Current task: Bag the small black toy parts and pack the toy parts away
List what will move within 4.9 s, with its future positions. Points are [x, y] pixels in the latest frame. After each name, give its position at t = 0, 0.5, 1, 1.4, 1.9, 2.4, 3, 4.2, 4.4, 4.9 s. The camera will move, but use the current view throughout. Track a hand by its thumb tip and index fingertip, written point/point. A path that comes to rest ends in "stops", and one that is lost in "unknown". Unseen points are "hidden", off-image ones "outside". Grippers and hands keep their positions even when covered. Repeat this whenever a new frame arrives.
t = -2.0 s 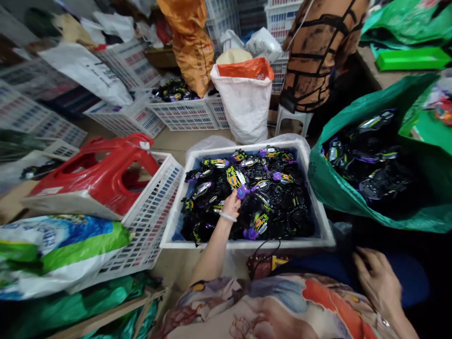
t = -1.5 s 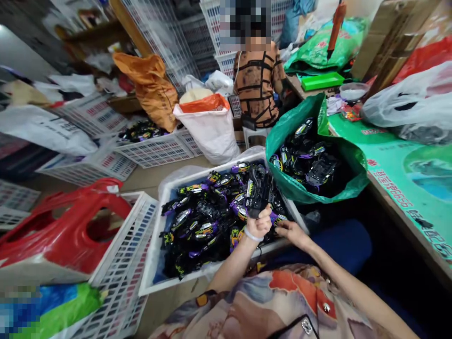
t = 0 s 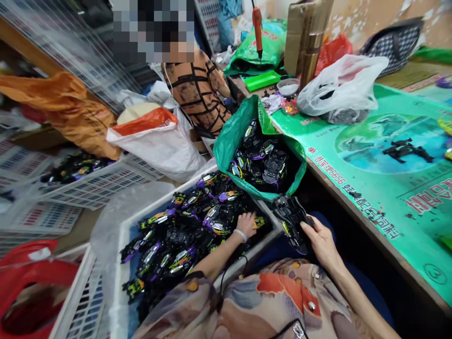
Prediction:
black and purple toy car body: [293, 222] [294, 227] [309, 207] [270, 183] [276, 173] [276, 173] hidden hidden hidden hidden
black and purple toy car body: [254, 223] [242, 221] [234, 178] [239, 178] [248, 169] [248, 169] [248, 169] [248, 169] [248, 169] hidden
green woven sack: [260, 153] [260, 153] [260, 153] [260, 153] [263, 162] [260, 157] [261, 159] [262, 150] [262, 148] [265, 146]
left hand: [255, 231]/[257, 213] [224, 215]/[245, 205] [228, 177]/[233, 166] [235, 168]/[231, 155] [240, 187]/[234, 188] unknown
right hand: [302, 223]/[298, 216] [303, 222]/[299, 216] [318, 202]/[315, 193] [281, 169]/[279, 163] [284, 194]/[295, 185] [288, 172]/[283, 189] [286, 171]/[283, 191] [288, 157]/[285, 179] [288, 159]/[285, 178] [285, 173]/[286, 180]

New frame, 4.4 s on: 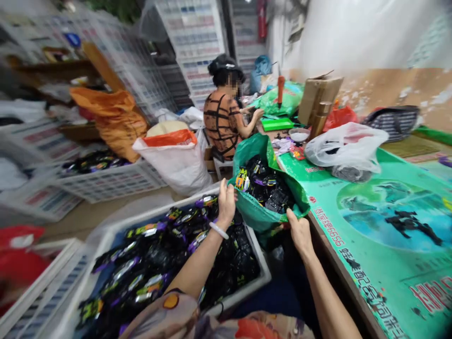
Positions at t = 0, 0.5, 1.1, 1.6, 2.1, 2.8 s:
green woven sack: [267, 186] [260, 188] [251, 180] [260, 187] [266, 186] [267, 184]
left hand: [235, 187]/[229, 179] [277, 218]/[261, 196] [265, 195]/[257, 180] [266, 203]/[254, 185] [286, 204]/[264, 186] [271, 180]/[266, 174]
right hand: [288, 208]/[283, 226] [284, 220]/[284, 226] [269, 205]/[267, 217] [273, 213]/[273, 211] [287, 256]/[283, 252] [291, 256]/[285, 253]

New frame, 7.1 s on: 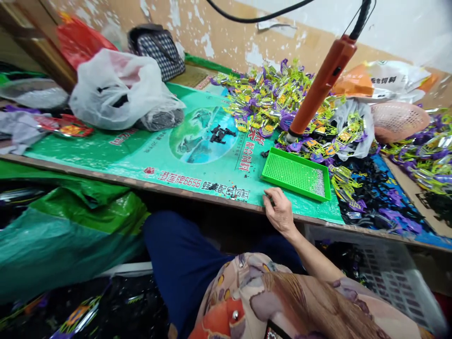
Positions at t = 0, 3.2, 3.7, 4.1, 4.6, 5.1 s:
white plastic bag: [119, 90] [119, 90] [119, 90] [119, 90] [116, 88] [89, 67]

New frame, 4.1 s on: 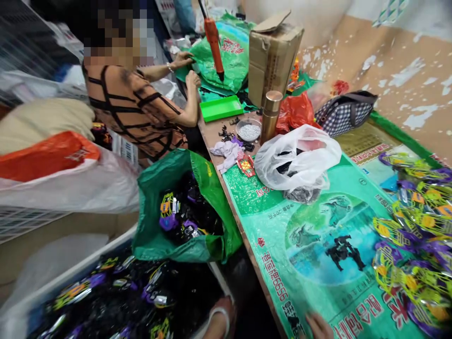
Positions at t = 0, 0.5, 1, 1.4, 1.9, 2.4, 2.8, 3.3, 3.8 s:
white plastic bag: [297, 159] [293, 157] [291, 145] [291, 156] [290, 151] [280, 153] [283, 160] [285, 143] [277, 151]
small clear bag of black parts: [303, 194] [303, 194] [303, 194] [303, 194] [303, 194] [303, 194] [287, 187] [298, 176] [284, 181]
right hand: [299, 314]/[299, 293] [299, 190]/[322, 178] [312, 140]/[313, 138] [306, 180]/[317, 169] [314, 161]/[331, 145] [252, 175]/[250, 171] [282, 150]/[282, 144] [300, 124]/[291, 124] [281, 136]/[280, 128]

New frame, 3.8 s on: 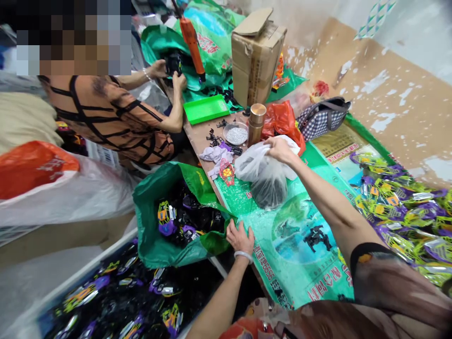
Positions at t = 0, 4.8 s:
white plastic bag: [263, 160] [241, 199]

